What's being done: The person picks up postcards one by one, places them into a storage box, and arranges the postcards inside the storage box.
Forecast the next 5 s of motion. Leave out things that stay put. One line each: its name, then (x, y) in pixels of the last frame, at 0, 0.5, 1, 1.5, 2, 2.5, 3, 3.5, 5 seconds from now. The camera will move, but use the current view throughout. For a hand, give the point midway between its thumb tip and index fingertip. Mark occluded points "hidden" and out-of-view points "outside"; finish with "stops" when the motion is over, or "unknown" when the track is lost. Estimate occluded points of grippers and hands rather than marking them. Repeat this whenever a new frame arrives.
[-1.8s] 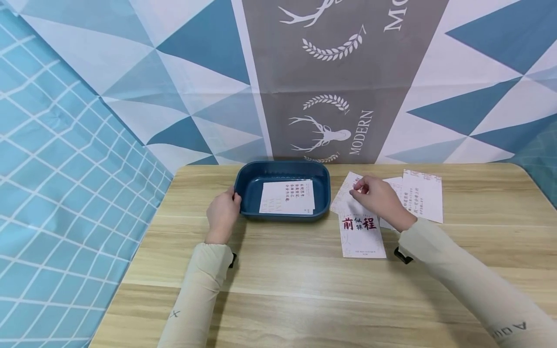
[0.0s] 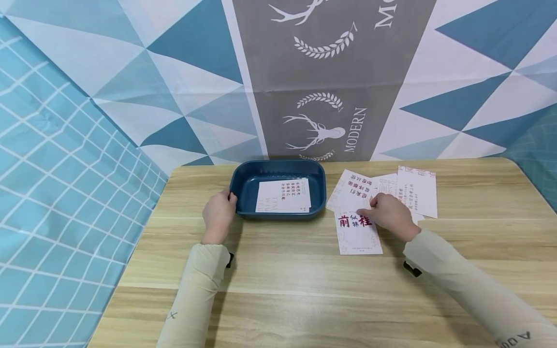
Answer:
white postcard with large red characters: (359, 232) (359, 232) (362, 232) (366, 228) (371, 225) (375, 219) (369, 212) (362, 206) (344, 196)
right hand: (364, 213) (363, 214) (362, 212) (365, 203) (365, 201) (364, 192) (355, 185) (342, 181) (323, 172)

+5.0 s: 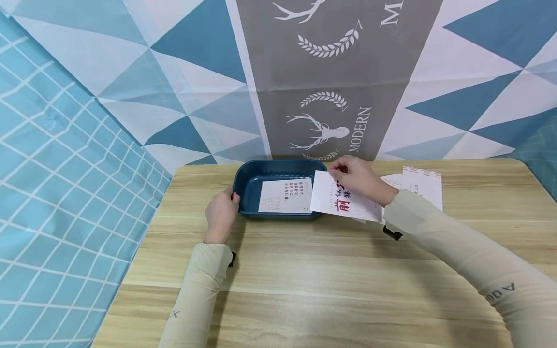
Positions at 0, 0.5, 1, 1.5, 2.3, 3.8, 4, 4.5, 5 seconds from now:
white postcard with large red characters: (347, 196) (340, 194) (334, 193) (330, 193) (329, 194) (316, 192) (315, 192) (308, 190) (302, 188)
right hand: (327, 172) (319, 170) (314, 170) (310, 170) (309, 171) (294, 172) (293, 172) (286, 170) (281, 169)

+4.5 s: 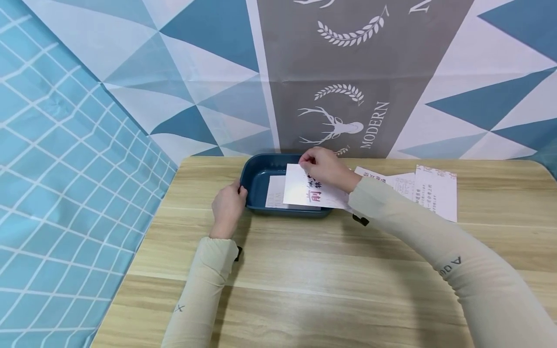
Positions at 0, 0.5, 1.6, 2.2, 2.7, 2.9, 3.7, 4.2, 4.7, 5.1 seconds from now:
white postcard with large red characters: (319, 187) (312, 185) (295, 184) (295, 190) stops
right hand: (297, 166) (291, 164) (275, 164) (275, 171) (276, 177) (276, 179) (278, 184) (280, 187) (285, 180) (297, 176)

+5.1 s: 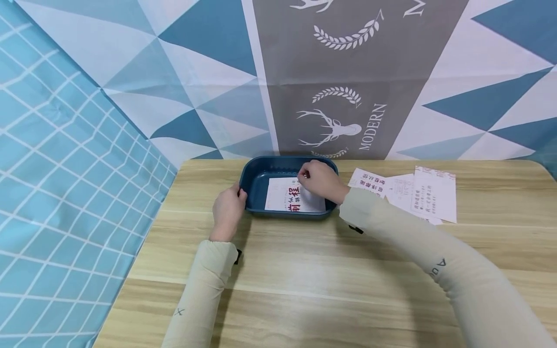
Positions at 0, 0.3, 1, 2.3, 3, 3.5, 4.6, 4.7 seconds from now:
right hand: (296, 178) (306, 173) (334, 165) (402, 163) (435, 170) (451, 185) (446, 197) (445, 198)

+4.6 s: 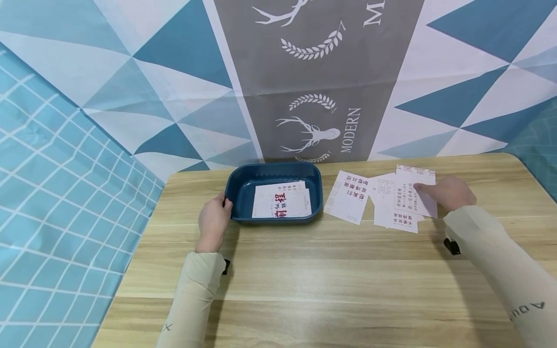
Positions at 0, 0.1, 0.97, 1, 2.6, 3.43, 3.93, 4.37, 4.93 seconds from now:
white postcard with pink patterned border: (416, 190) (416, 190) (419, 190) (420, 190) (418, 186) (409, 190) (396, 194) (387, 196) (382, 198)
right hand: (425, 194) (425, 195) (426, 194) (426, 193) (436, 174) (422, 170) (399, 170) (385, 170) (375, 171)

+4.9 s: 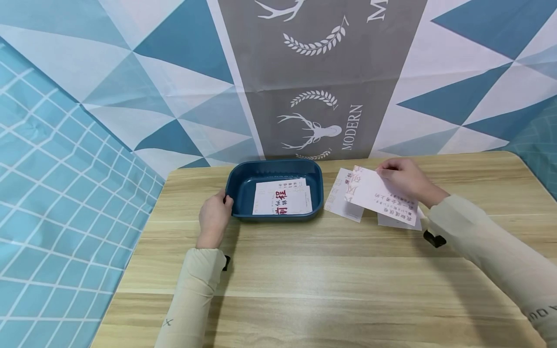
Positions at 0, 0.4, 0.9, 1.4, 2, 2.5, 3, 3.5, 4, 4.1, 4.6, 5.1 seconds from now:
white postcard with pink patterned border: (383, 195) (376, 196) (367, 195) (359, 192) (351, 190) (345, 187) (337, 187) (330, 187) (320, 185) (318, 184) (308, 185) (295, 186)
right hand: (376, 169) (368, 171) (358, 170) (348, 169) (339, 167) (333, 165) (324, 164) (316, 164) (306, 163) (303, 163) (294, 163) (280, 165)

